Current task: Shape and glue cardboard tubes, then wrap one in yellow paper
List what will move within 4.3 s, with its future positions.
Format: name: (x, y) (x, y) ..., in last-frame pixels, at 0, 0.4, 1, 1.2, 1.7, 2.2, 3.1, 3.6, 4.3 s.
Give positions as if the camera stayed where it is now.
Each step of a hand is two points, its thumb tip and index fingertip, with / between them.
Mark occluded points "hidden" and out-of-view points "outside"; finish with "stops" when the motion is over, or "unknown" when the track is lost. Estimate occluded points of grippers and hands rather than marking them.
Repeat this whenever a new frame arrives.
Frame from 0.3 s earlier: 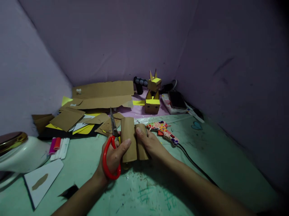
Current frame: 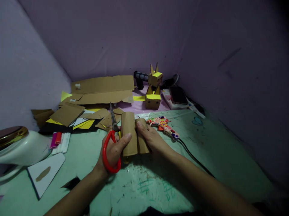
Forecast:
red and yellow handled scissors: (114, 138) (115, 139) (116, 141) (116, 139) (116, 137) (116, 138) (117, 146) (120, 143) (108, 141)
longer brown cardboard tube: (129, 134) (129, 135) (127, 132) (126, 132) (130, 137) (130, 140) (132, 138) (134, 141) (140, 138)
shorter brown cardboard tube: (142, 137) (143, 137) (143, 133) (143, 133) (169, 114) (190, 120) stops
left hand: (135, 133)/(128, 126) (133, 135)/(129, 126) (133, 139)/(129, 125) (133, 139)/(128, 126) (125, 137)/(122, 125) (124, 145)/(126, 129) (129, 138)/(131, 128) (133, 140)/(134, 129) (125, 134)/(117, 131)
right hand: (136, 121)/(130, 125) (134, 124)/(135, 123) (132, 141)/(138, 125) (132, 142)/(138, 125) (158, 121)/(161, 113) (146, 133)/(142, 119) (137, 133)/(125, 134) (131, 141)/(127, 134) (133, 147)/(136, 137)

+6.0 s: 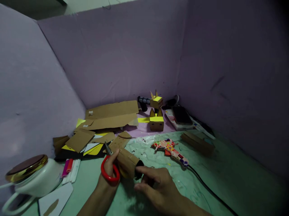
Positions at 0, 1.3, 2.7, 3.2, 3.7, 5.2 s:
red and yellow handled scissors: (111, 164) (108, 164) (122, 163) (122, 165) (122, 168) (107, 177)
longer brown cardboard tube: (129, 164) (126, 159) (147, 157) (155, 159) (154, 163) (153, 169)
left hand: (119, 151)/(122, 146) (114, 148)/(118, 142) (134, 162)/(130, 156) unknown
right hand: (135, 185)/(132, 173) (139, 187)/(137, 176) (152, 158)/(145, 145) (158, 169)/(146, 160) (148, 179)/(145, 167) (156, 191)/(144, 170)

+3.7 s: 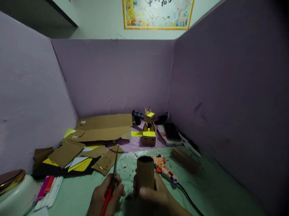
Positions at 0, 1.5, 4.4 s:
red and yellow handled scissors: (112, 185) (96, 195) outside
longer brown cardboard tube: (146, 179) (144, 186) outside
left hand: (126, 181)/(122, 184) (98, 194)/(104, 182) outside
right hand: (140, 196)/(137, 183) (146, 211)/(136, 187) outside

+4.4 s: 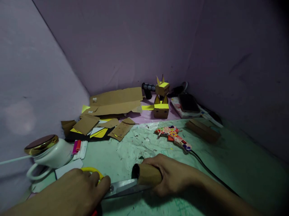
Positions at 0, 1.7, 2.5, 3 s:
red and yellow handled scissors: (107, 190) hidden (106, 165) (110, 165)
longer brown cardboard tube: (148, 175) (153, 149) (151, 157) (151, 155)
right hand: (156, 201)/(147, 185) (146, 162)/(143, 145) (147, 174)/(141, 156) (146, 169)/(142, 155)

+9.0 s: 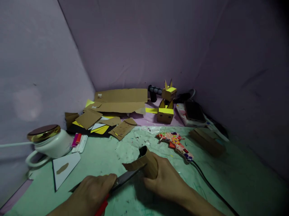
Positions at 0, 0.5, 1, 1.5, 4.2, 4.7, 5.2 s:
longer brown cardboard tube: (149, 164) (150, 161) (151, 165) (149, 168) (149, 178) (144, 173) (139, 178)
right hand: (144, 179)/(141, 167) (146, 172)/(146, 164) (143, 189)/(137, 167) (141, 187)/(137, 168) (141, 180)/(138, 175) (137, 180)/(137, 175) (134, 190)/(133, 185)

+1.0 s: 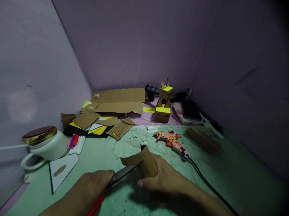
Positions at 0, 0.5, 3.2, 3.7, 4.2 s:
longer brown cardboard tube: (148, 164) (147, 167) (146, 177) (142, 172) (137, 178)
left hand: (102, 195)/(111, 191) (101, 199)/(112, 191) (102, 196)/(111, 194) (103, 200)/(112, 191) (106, 194)/(116, 192)
right hand: (141, 188)/(135, 166) (139, 186)/(135, 167) (139, 178)/(136, 174) (135, 179)/(135, 174) (132, 190)/(131, 185)

